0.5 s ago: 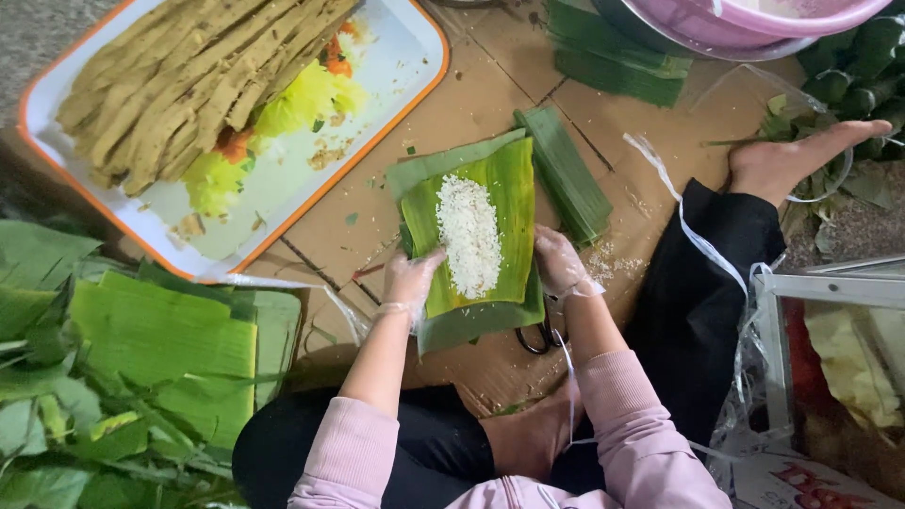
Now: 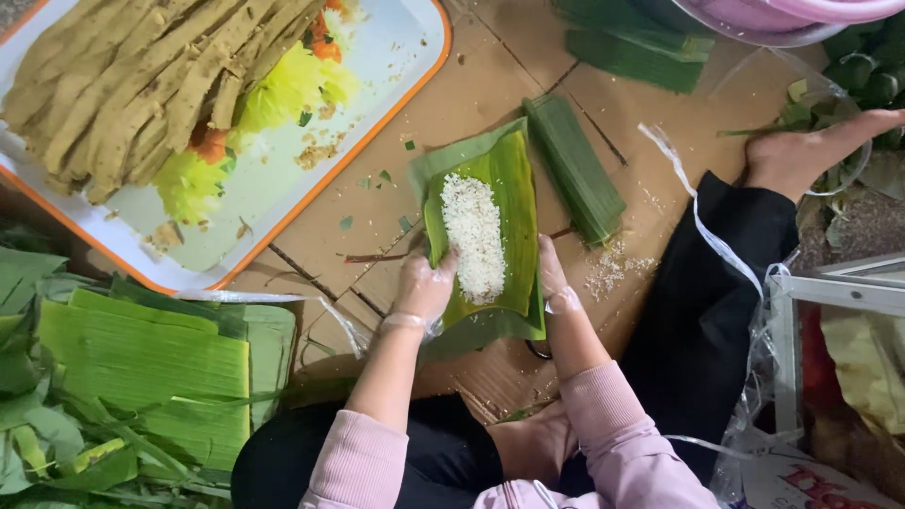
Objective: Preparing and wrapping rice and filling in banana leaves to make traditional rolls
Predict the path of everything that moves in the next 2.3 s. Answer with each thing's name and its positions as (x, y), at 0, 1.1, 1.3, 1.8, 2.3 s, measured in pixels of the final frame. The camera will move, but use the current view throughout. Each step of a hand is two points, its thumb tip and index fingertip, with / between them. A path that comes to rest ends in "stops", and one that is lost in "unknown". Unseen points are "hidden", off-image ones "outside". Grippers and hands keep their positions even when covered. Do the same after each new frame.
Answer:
banana leaf wrap with rice: (478, 236) (465, 242) (459, 241) (439, 241) (441, 248)
left hand: (457, 245)/(444, 235) (466, 253)/(465, 264) (457, 262)/(460, 265) (430, 271)/(431, 275) (437, 278)/(436, 285)
right hand: (533, 240)/(521, 241) (481, 258)/(472, 231) (479, 266)/(458, 238) (457, 273)/(435, 247) (460, 282)/(445, 254)

